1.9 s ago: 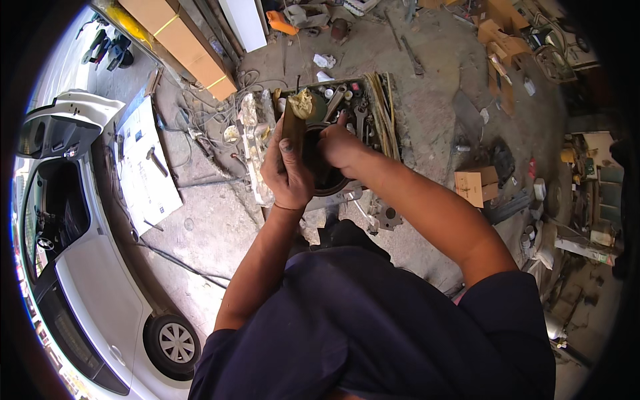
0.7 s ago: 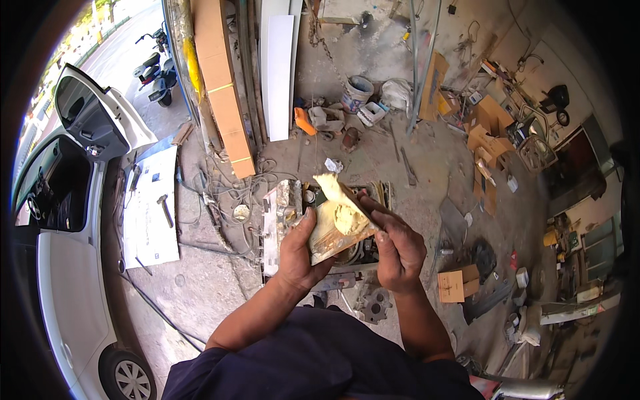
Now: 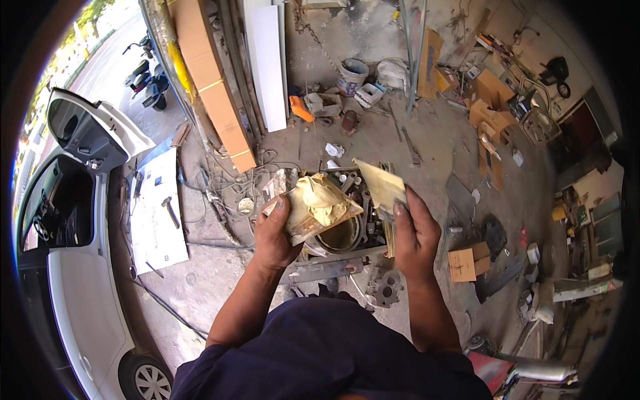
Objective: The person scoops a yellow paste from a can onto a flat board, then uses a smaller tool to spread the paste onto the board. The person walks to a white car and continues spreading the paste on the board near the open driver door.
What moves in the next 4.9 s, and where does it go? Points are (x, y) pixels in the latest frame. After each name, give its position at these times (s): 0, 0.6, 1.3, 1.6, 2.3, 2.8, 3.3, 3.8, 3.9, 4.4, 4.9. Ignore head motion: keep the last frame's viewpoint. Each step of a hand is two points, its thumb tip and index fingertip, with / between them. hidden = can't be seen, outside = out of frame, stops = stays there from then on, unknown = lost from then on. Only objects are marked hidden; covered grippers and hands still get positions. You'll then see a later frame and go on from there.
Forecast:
flat mixing board with yellow paste: (318, 208) (327, 218) (345, 222) (328, 214) (285, 223) (298, 193) (306, 194) (307, 195) (312, 196) (308, 200) (300, 203)
flat putty scraper: (383, 190) (365, 206) (405, 189) (374, 212) (366, 247) (333, 241) hidden hidden hidden hidden hidden
left hand: (280, 199)/(301, 186) (299, 208)/(310, 201) (318, 214)/(333, 207) (297, 204)/(312, 193) (265, 212)/(282, 199) (282, 198)/(291, 186) (288, 201)/(303, 197) (289, 202)/(303, 198) (292, 204)/(303, 199) (287, 208)/(297, 203) (282, 209)/(289, 203)
right hand: (395, 210)/(395, 191) (382, 227)/(373, 205) (413, 208)/(411, 188) (384, 229)/(378, 215) (374, 246)/(366, 239) (331, 225)/(336, 226) (318, 226)/(321, 227) (308, 213)/(310, 205) (306, 220)/(306, 214) (296, 234)/(288, 231) (297, 247)/(283, 246)

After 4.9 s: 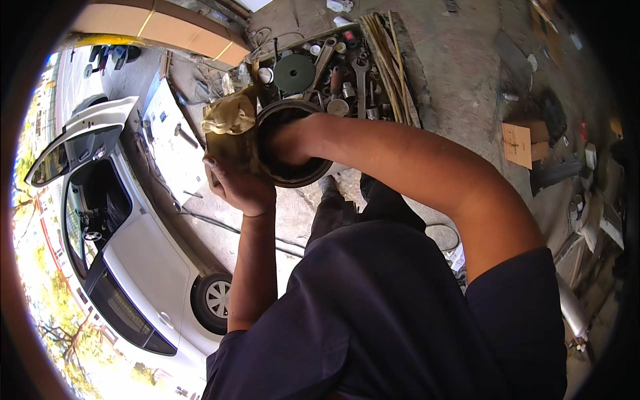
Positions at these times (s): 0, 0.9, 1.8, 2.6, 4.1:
flat mixing board with yellow paste: (231, 130) (244, 130) (225, 128) (244, 171) (220, 135)
flat putty scraper: hidden hidden (296, 134) (231, 228) (286, 132)
left hand: (201, 160)/(220, 135) (217, 157)/(233, 132) (199, 155)/(220, 131) (188, 180)/(222, 134) (188, 164)/(210, 132)
right hand: (279, 157)/(265, 159) (294, 153)/(285, 153) (306, 123)/(295, 116) (270, 241)/(242, 237) (313, 139)/(309, 134)

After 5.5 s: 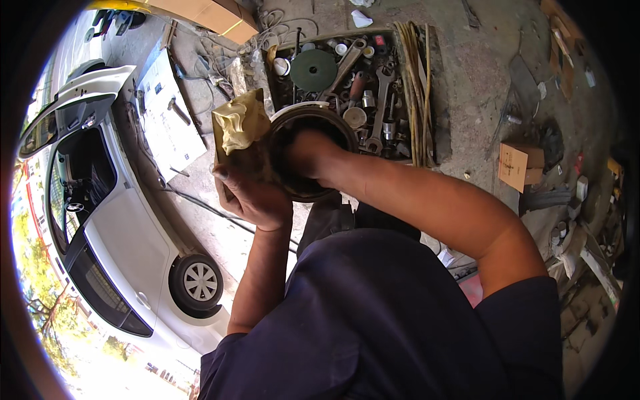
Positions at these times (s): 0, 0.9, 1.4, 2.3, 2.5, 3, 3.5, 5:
flat mixing board with yellow paste: (242, 137) (244, 153) (374, 277) (491, 295) (507, 293) (542, 278) (576, 203) hidden
flat putty scraper: hidden (370, 179) (413, 338) (507, 313) (518, 315) (540, 307) (602, 235) hidden
left hand: (208, 174)/(231, 140) (211, 175)/(230, 141) (332, 271)/(368, 237) (495, 290)/(503, 280) (514, 288)/(520, 278) (535, 279)/(549, 272) (583, 177)/(581, 181) unknown
right hand: (278, 160)/(277, 161) (383, 195)/(373, 164) (411, 352)/(418, 340) (491, 320)/(508, 321) (511, 321)/(520, 316) (536, 311)/(546, 306) (593, 252)/(601, 243) unknown

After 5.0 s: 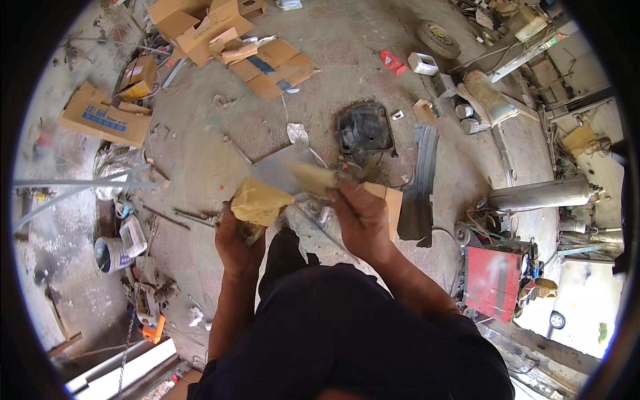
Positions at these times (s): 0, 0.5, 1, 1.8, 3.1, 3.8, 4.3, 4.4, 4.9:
flat mixing board with yellow paste: (256, 208) (247, 86) (315, 24) (374, 39) (387, 56) (432, 60) (400, 79) (383, 84) (333, 76)
flat putty scraper: (314, 180) (319, 74) (339, 15) (382, 41) (394, 63) (443, 68) (412, 90) (396, 95) (339, 90)
small hardener tube: (397, 115) (397, 115) (397, 115) (397, 115) (405, 109) (349, 88) (296, 105) (297, 94) (284, 64)
left hand: (225, 212)/(241, 194) (251, 96)/(244, 78) (313, 24)/(316, 21) (371, 31)/(375, 39) (389, 49)/(389, 58) (441, 52)/(440, 61) (415, 73)/(412, 83) (401, 79)/(397, 89) (352, 76)/(341, 89)
right hand: (328, 203)/(323, 186) (328, 81)/(327, 76) (342, 23)/(338, 21) (394, 114)/(392, 116) (406, 104)/(406, 109) (363, 78)/(353, 91) (302, 100)/(300, 100) (301, 89)/(301, 88) (285, 56)/(290, 57)

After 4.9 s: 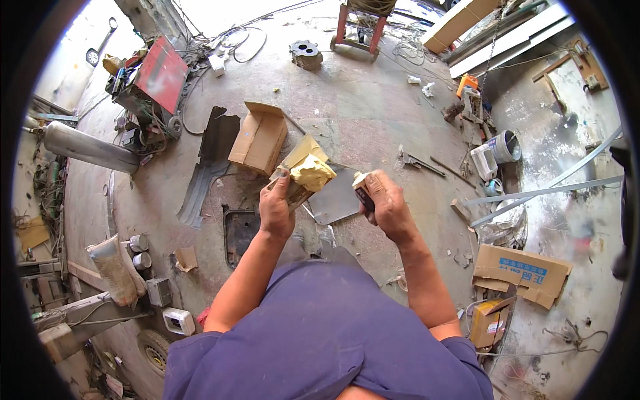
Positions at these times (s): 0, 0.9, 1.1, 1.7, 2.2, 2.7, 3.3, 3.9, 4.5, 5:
flat mixing board with yellow paste: (305, 180) (316, 183) (316, 182) (269, 161) (298, 138) (348, 84) (384, 52) (362, 4) outside outside
flat putty scraper: (303, 154) (313, 157) (313, 157) (263, 137) (298, 116) (349, 68) (384, 40) outside outside outside
small hardener tube: (363, 190) (341, 183) (341, 185) (376, 194) (393, 157) (423, 96) (437, 67) (420, 15) outside outside
left hand: (285, 171)/(298, 165) (296, 172)/(314, 172) (294, 171)/(311, 171) (246, 158)/(260, 151) (278, 131)/(289, 129) (332, 73)/(341, 75) (372, 41)/(379, 46) outside/(358, 2) outside outside
right hand: (367, 175)/(359, 189) (339, 170)/(332, 183) (342, 178)/(339, 181) (386, 189)/(379, 184) (403, 153)/(390, 171) (414, 93)/(422, 100) (434, 63)/(437, 75) (418, 16)/(423, 21) outside outside

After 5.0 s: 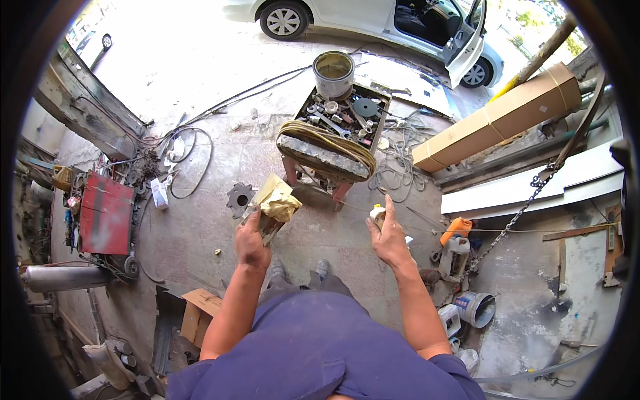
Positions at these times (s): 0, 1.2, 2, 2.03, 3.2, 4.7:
flat mixing board with yellow paste: (276, 212) (305, 210) (312, 206) (312, 206) (334, 171) (334, 171)
flat putty scraper: (270, 190) (291, 185) (292, 181) (291, 181) (328, 152) (328, 152)
small hardener tube: (378, 215) (305, 207) (304, 204) (303, 203) (373, 205) (364, 147)
left hand: (256, 207)/(268, 200) (264, 200)/(281, 196) (258, 195)/(276, 192) (257, 195)/(274, 191) (308, 148)/(301, 135) (352, 166)/(346, 177)
right hand: (365, 222)/(386, 195) (304, 199)/(301, 213) (304, 189)/(300, 200) (303, 190)/(300, 202) (378, 188)/(368, 192) (360, 162)/(353, 171)

